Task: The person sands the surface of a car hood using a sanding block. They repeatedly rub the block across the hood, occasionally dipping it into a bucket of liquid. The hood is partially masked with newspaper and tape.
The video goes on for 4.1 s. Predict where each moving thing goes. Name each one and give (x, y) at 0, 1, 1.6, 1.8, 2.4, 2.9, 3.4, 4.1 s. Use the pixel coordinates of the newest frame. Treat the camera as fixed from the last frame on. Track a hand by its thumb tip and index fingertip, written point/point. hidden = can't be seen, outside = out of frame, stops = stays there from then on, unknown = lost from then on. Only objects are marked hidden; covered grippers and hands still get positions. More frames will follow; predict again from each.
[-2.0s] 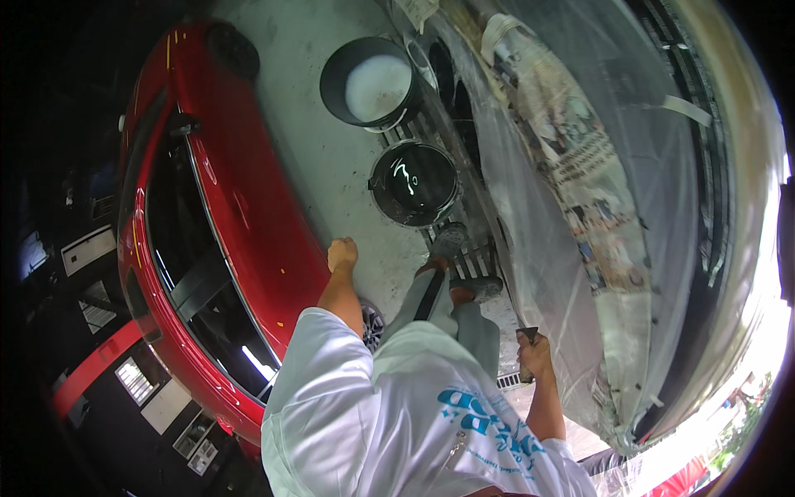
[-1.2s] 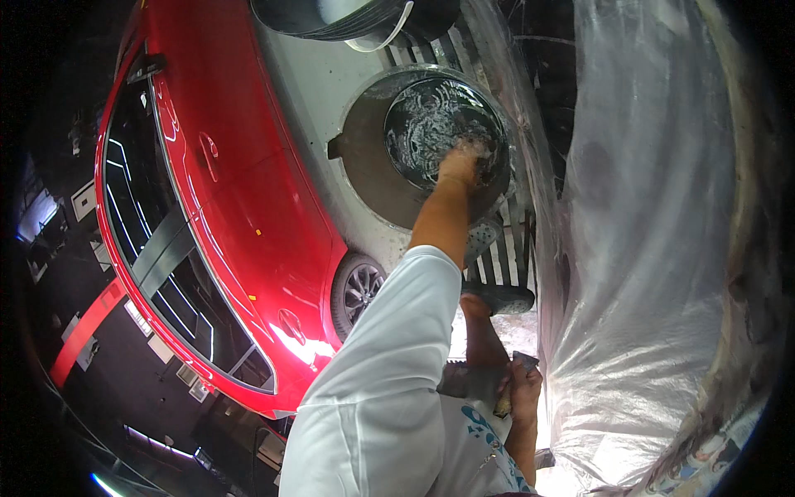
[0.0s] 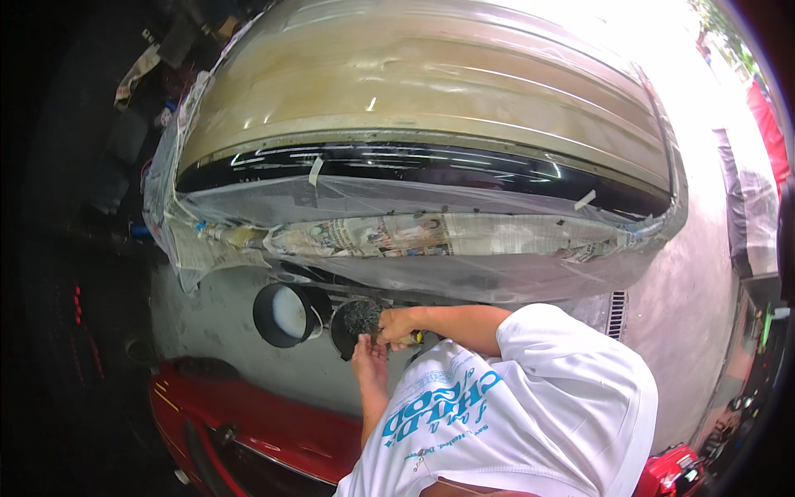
metal scraper with yellowish handle: (400, 332) (542, 361) (549, 357) (540, 371) (562, 356) (566, 366) hidden hidden
left hand: (353, 336)/(365, 338) (304, 302)/(282, 300) (406, 180)/(397, 160) (416, 158)/(409, 138) (497, 142)/(472, 129) (542, 141)/(503, 132) (577, 150)/(547, 149) (679, 339)/(677, 333)
right hand: (378, 340)/(389, 344) (537, 364)/(537, 369) (548, 360)/(554, 362) (538, 373)/(539, 379) (560, 355)/(556, 361) (567, 366)/(564, 369) (561, 373)/(558, 377) (559, 382)/(555, 387)

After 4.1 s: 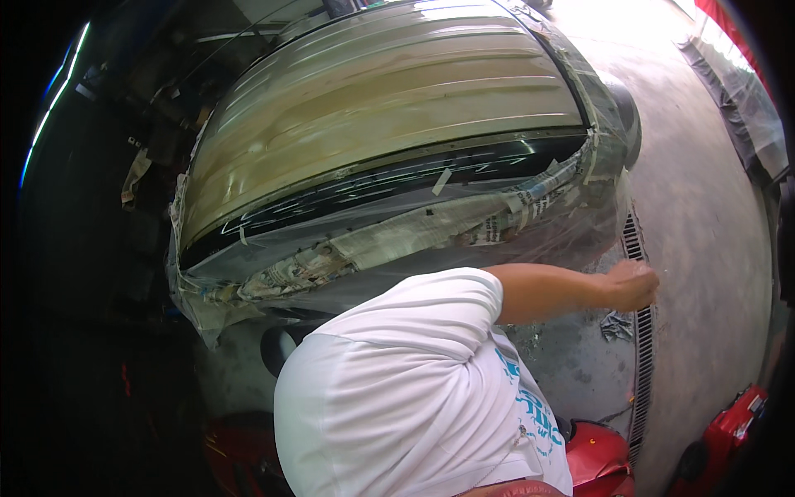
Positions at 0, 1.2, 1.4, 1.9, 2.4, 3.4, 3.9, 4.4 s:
metal scraper with yellowish handle: hidden (540, 356) (538, 365) (540, 247) (468, 144) (461, 138) (464, 133) (459, 139)
left hand: (648, 300)/(646, 292) (334, 169)/(323, 163) (335, 172)/(324, 165) (338, 173)/(329, 169) (332, 175)/(328, 172) (340, 175)/(334, 171) (333, 172)/(329, 169) (331, 172)/(328, 170)
right hand: (547, 374)/(545, 380) (537, 354)/(542, 361) (535, 362)/(538, 369) (540, 238)/(543, 234) (472, 149)/(473, 139) (461, 138)/(463, 132) (469, 138)/(464, 133) (462, 139)/(463, 136)

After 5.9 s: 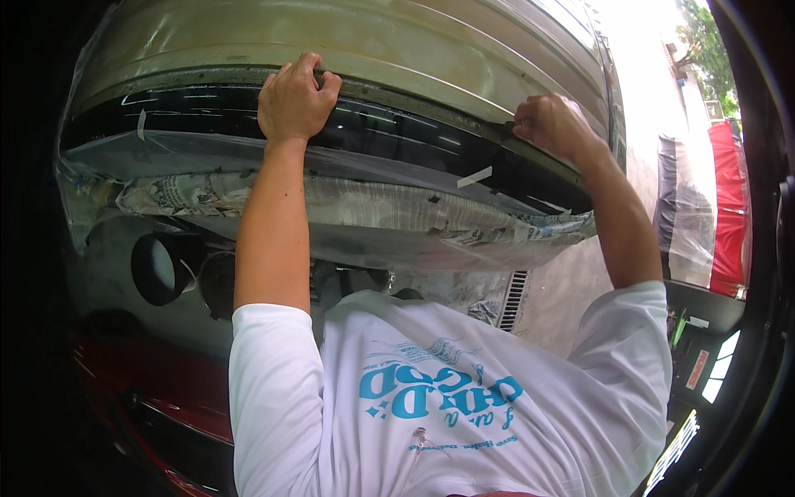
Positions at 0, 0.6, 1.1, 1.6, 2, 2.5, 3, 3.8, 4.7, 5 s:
metal scraper with yellowish handle: (513, 127) (514, 129) (520, 139) (512, 132) (520, 144) (518, 143) (516, 134) (517, 129) (514, 133) (506, 121)
right hand: (520, 130)/(521, 122) (518, 123)/(522, 119) (518, 142)/(527, 140) (516, 128)/(520, 122) (523, 149)/(526, 145) (520, 149)/(525, 143) (522, 139)/(525, 133) (522, 137)/(527, 128) (517, 135)/(524, 130) (510, 119)/(516, 110)

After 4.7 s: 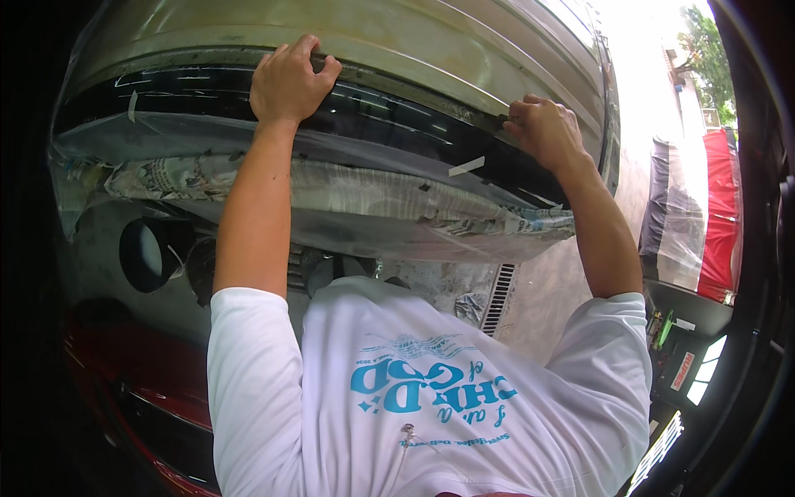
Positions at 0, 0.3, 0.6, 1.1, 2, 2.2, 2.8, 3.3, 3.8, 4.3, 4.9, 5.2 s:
metal scraper with yellowish handle: (508, 123) (500, 111) (513, 121) (506, 117) (521, 122) (548, 134) (502, 133) (497, 131) (493, 126) (474, 115) (494, 127) (492, 123)
right hand: (511, 125)/(518, 120) (504, 109)/(510, 100) (515, 125)/(521, 117) (511, 111)/(518, 105) (524, 128)/(533, 118) (557, 141)/(565, 134) (511, 141)/(515, 136) (497, 144)/(504, 129) (494, 132)/(500, 121) (478, 123)/(485, 111) (496, 138)/(502, 127) (490, 130)/(495, 119)

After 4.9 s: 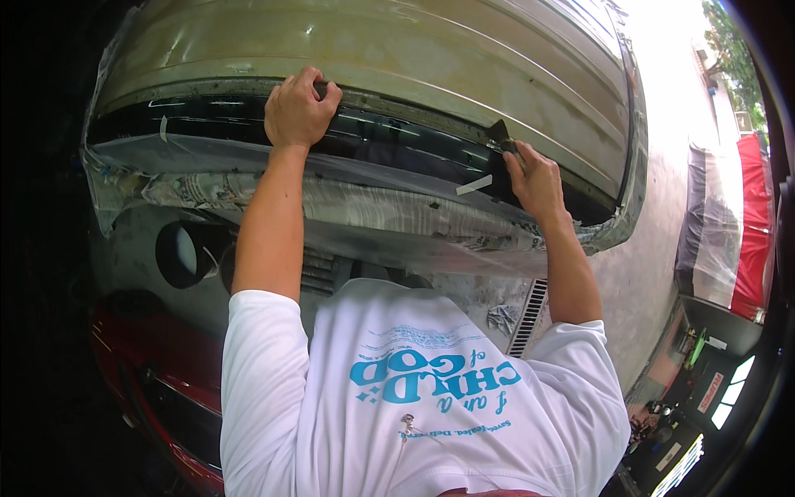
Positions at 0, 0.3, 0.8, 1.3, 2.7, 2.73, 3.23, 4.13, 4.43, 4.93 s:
metal scraper with yellowish handle: (506, 143) (503, 139) (504, 144) (436, 111) (443, 123) (440, 119) (454, 120) (480, 131) (511, 141) (522, 147)
right hand: (507, 154)/(515, 143) (500, 146)/(507, 134) (503, 155)/(515, 144) (431, 117)/(445, 112) (442, 123)/(457, 127) (440, 122)/(454, 126) (452, 123)/(464, 125) (468, 128)/(482, 129) (497, 134)/(509, 140) (509, 142)/(522, 143)

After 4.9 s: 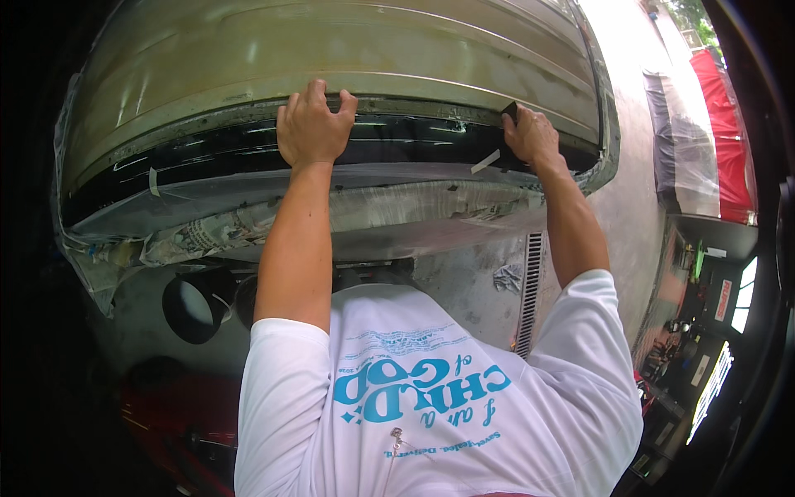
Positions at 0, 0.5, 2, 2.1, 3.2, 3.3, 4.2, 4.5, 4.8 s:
metal scraper with yellowish handle: (513, 117) (469, 104) (468, 110) (473, 109) (550, 137) (555, 160) (480, 262) (461, 246) (485, 258)
left hand: (342, 92)/(324, 89) (343, 94)/(324, 91) (347, 89)/(325, 85) (346, 91)/(324, 87) (349, 87)/(327, 81) (347, 87)/(324, 81) (473, 233)/(468, 232) (451, 212)/(445, 219) (449, 171)/(435, 157)
right hand: (502, 115)/(511, 113) (463, 106)/(474, 105) (464, 110)/(475, 110) (470, 108)/(480, 108) (541, 121)/(542, 126) (550, 141)/(543, 151) (478, 240)/(470, 245) (461, 238)/(453, 243) (486, 244)/(475, 245)

